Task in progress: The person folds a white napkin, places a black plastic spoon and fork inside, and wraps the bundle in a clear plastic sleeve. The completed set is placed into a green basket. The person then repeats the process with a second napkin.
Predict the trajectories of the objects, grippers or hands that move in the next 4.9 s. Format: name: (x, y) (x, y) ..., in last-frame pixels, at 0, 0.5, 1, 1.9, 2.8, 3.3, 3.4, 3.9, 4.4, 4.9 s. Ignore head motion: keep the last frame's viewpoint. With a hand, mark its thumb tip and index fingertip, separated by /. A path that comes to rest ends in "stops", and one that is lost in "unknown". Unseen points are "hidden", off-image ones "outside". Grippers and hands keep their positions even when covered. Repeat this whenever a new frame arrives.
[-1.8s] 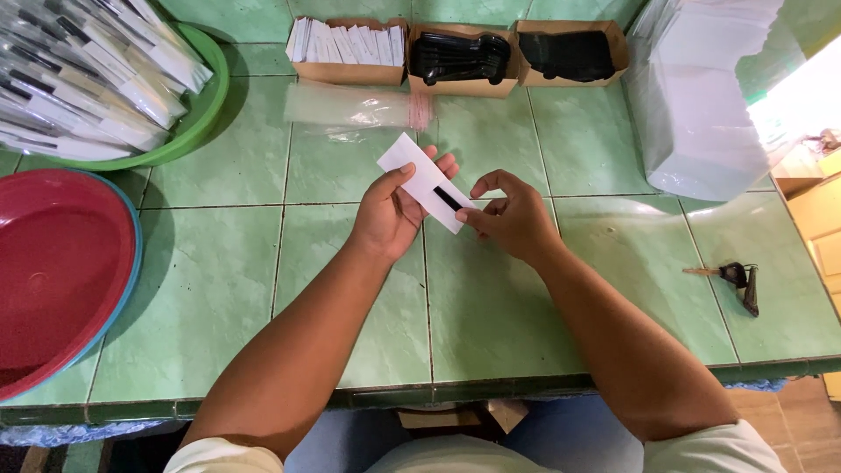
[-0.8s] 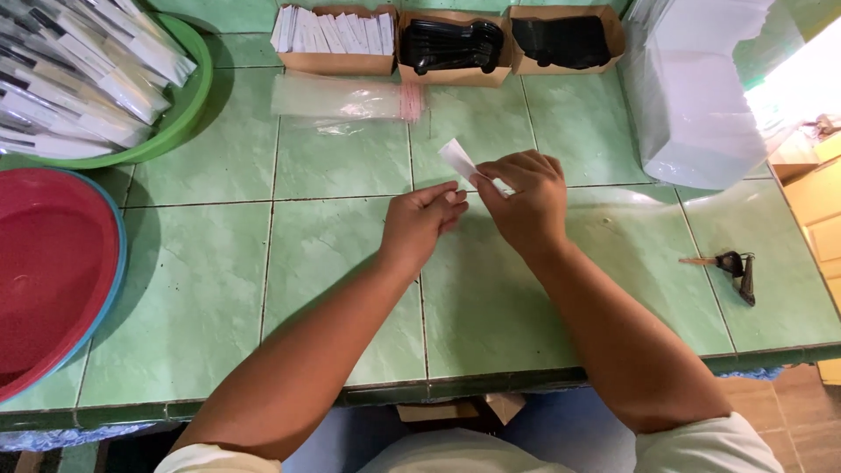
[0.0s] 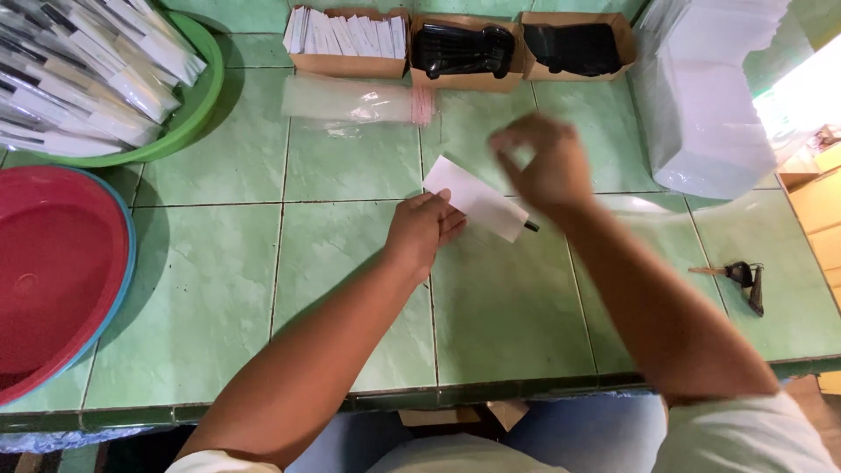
folded white napkin with black spoon: (476, 198) (475, 203) (476, 200) (473, 194) (444, 170) (446, 181) (446, 181) (469, 202) (507, 213) (502, 213)
black plastic fork: hidden hidden hidden (528, 74) (489, 185) (485, 197) (485, 200) (489, 218) (524, 229) (518, 226)
left hand: (447, 189)/(453, 205) (446, 197)/(450, 212) (448, 194)/(453, 211) (444, 191)/(456, 193) (428, 175)/(442, 183) (436, 182)/(444, 196) (438, 184)/(445, 192) (458, 192)/(461, 199) (431, 158)/(444, 153) (378, 122)/(377, 128)
right hand: (502, 149)/(492, 146) (578, 65)/(557, 54) (575, 63)/(559, 58) (536, 79)/(534, 79) (497, 188)/(486, 180) (477, 199)/(479, 187) (477, 199)/(478, 189) (482, 191)/(489, 176) (499, 196)/(492, 198) (498, 199)/(495, 205)

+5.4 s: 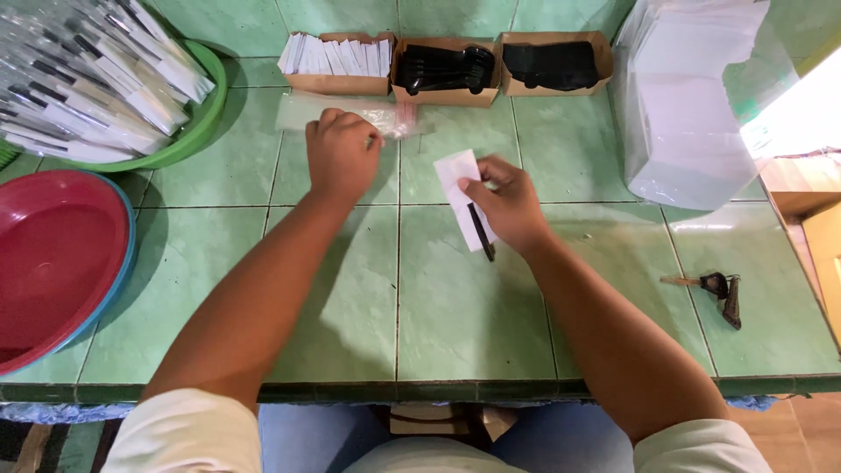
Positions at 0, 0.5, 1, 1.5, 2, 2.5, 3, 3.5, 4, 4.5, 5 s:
folded white napkin with black spoon: (464, 200) (455, 179) (432, 223) (460, 218) (464, 225) (429, 198) (414, 177) (416, 182) (431, 219) (411, 228) (400, 178)
black plastic fork: (476, 218) (474, 225) (473, 231) (471, 237) (480, 240) (444, 211) (433, 184) (436, 184) (448, 201) (431, 212) (416, 180)
clear plastic sleeve: (352, 121) (391, 180) (405, 191) (418, 181) (432, 183) (379, 173) (393, 168) (410, 186) (420, 234) (415, 228) (421, 178)
left hand: (376, 142)/(373, 143) (419, 183)/(399, 180) (378, 162)/(406, 153) (389, 163)/(405, 143) (415, 180)/(423, 150) (393, 182)/(380, 148) (385, 171)/(370, 144) (414, 190)/(400, 146) (451, 224)/(447, 186) (441, 213)/(433, 182) (384, 165)/(408, 155)
right hand: (462, 182)/(466, 185) (463, 179)/(464, 176) (441, 213)/(441, 217) (458, 197)/(458, 202) (460, 212)/(466, 180) (449, 221)/(454, 192) (468, 198)/(469, 193) (478, 187)/(475, 189) (467, 188)/(464, 184) (465, 191)/(454, 194) (467, 194)/(470, 180)

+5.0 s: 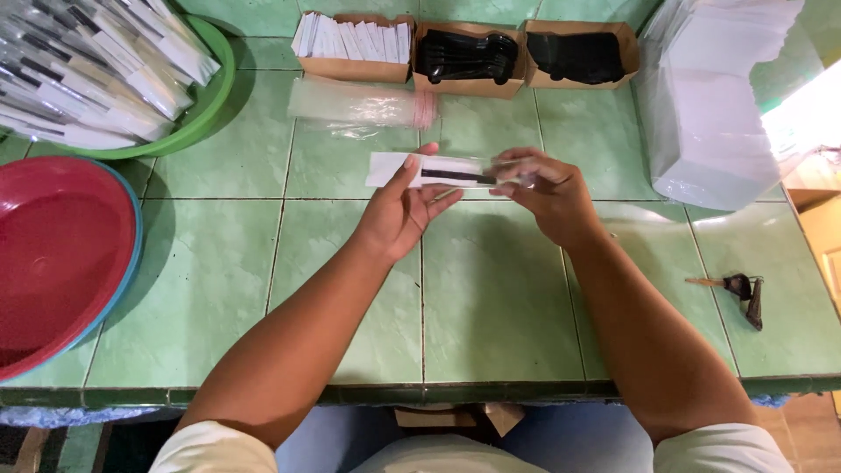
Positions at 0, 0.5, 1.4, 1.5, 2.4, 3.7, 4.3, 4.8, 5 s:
folded white napkin with black spoon: (427, 172) (416, 166) (408, 167) (417, 166) (398, 159) (438, 190) (432, 185) (441, 187) (440, 182)
black plastic fork: (444, 175) (432, 167) (433, 167) (433, 166) (419, 157) hidden hidden hidden (480, 194)
clear plastic sleeve: (449, 172) (430, 166) (418, 166) (429, 165) (424, 158) (467, 200) (461, 194) (470, 194) (470, 188)
small white toothpick packet: hidden hidden (373, 11) (376, 16) (522, 157) (465, 199) (460, 194) (464, 193) (458, 187)
left hand: (412, 158)/(434, 148) (407, 155)/(421, 150) (412, 160)/(424, 150) (414, 159)/(427, 146) (367, 142)/(386, 127) (420, 167)/(453, 149) (410, 160)/(442, 141) (428, 169)/(456, 149) (426, 169)/(437, 144)
right hand: (497, 190)/(502, 175) (414, 67)/(426, 82) (400, 26)/(387, 20) (404, 19)/(387, 21) (547, 163)/(544, 166) (489, 217)/(492, 216) (487, 211)/(485, 193) (487, 207)/(489, 198) (494, 195)/(497, 188)

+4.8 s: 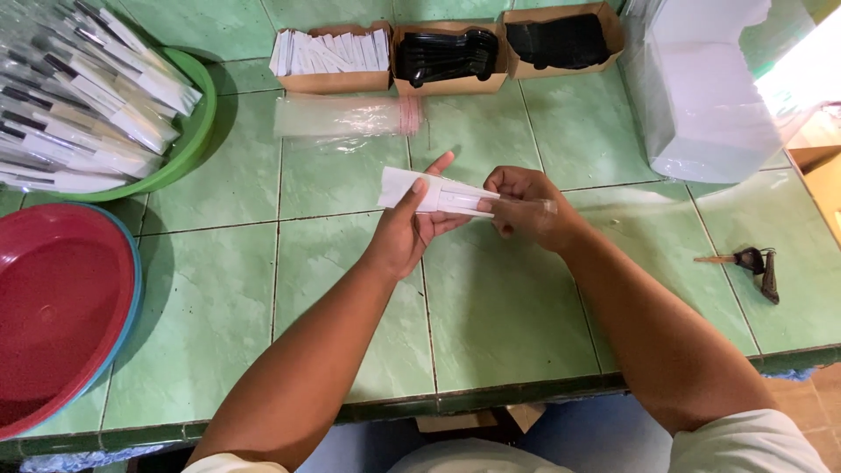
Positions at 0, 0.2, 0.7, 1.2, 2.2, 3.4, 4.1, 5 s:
folded white napkin with black spoon: (436, 194) (435, 189) (449, 208) (138, 92) hidden hidden hidden hidden
clear plastic sleeve: (467, 198) (465, 192) (477, 202) (126, 84) hidden hidden hidden hidden
white paper napkin: hidden hidden hidden hidden hidden outside outside (511, 94)
left hand: (420, 179)/(447, 154) (418, 179)/(428, 151) (430, 228)/(435, 205) (148, 93)/(117, 95) (130, 129)/(99, 93) (411, 185)/(406, 176) (411, 186)/(406, 176) (428, 194)/(405, 154)
right hand: (485, 209)/(487, 199) (491, 197)/(493, 189) (516, 185)/(488, 179) (487, 195)/(475, 197) (482, 202)/(471, 204) (670, 2)/(705, 0) (689, 1)/outside (542, 120)/(527, 100)

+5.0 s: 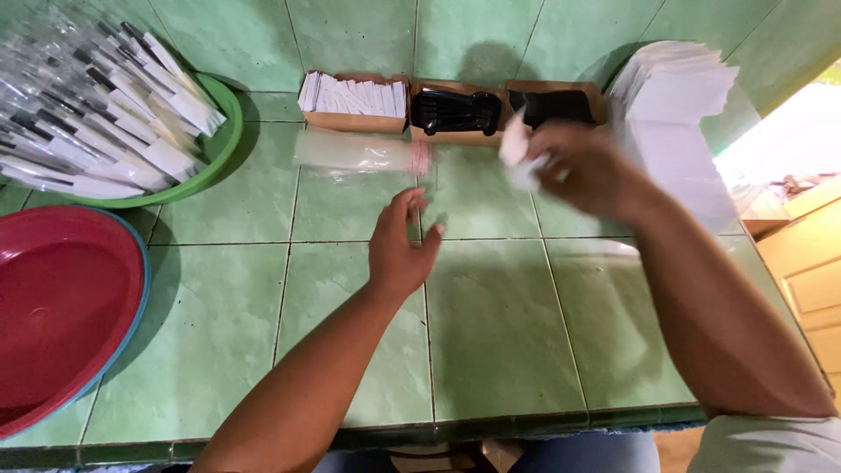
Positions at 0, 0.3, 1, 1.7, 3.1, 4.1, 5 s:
white paper napkin: (520, 151) (468, 261) (451, 235) (446, 235) (463, 259) stops
left hand: (438, 230)/(421, 193) (457, 258)/(465, 249) (415, 212)/(422, 218) (457, 240)/(434, 253) (404, 219)/(426, 208) (421, 259)/(431, 259) (433, 250)/(430, 197)
right hand: (545, 175)/(534, 158) (479, 223)/(465, 210) (476, 212)/(464, 190) (466, 219)/(462, 203) (523, 208)/(507, 186) (495, 297)/(483, 275) (480, 251)/(494, 221)

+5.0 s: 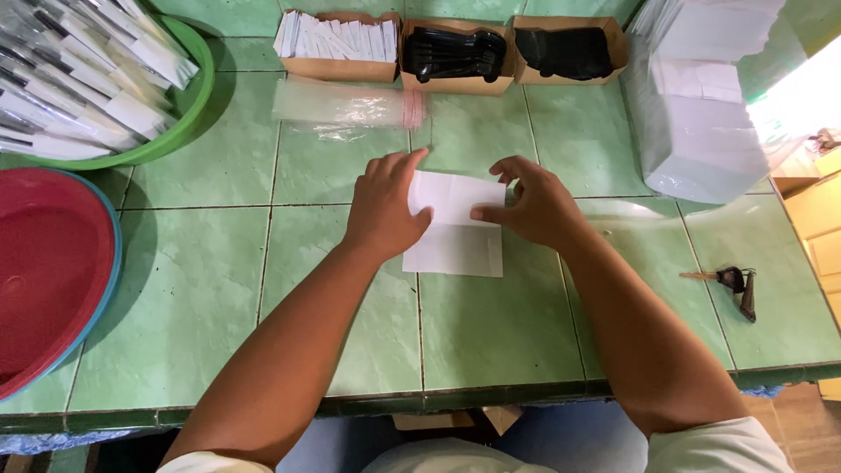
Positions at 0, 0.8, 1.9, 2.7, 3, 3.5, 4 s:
white paper napkin: (455, 225) (462, 229) (489, 171) (469, 194) (472, 195) (474, 197) (475, 202)
left hand: (427, 211)/(423, 152) (428, 209)/(424, 197) (405, 174)/(415, 168) (442, 240)/(437, 235) (438, 237)/(434, 236) (462, 259)/(443, 196) (461, 274)/(444, 179)
right hand: (477, 211)/(494, 178) (488, 212)/(497, 199) (534, 157)/(533, 155) (481, 232)/(471, 231) (481, 232)/(471, 230) (481, 234)/(469, 231) (479, 242)/(467, 239)

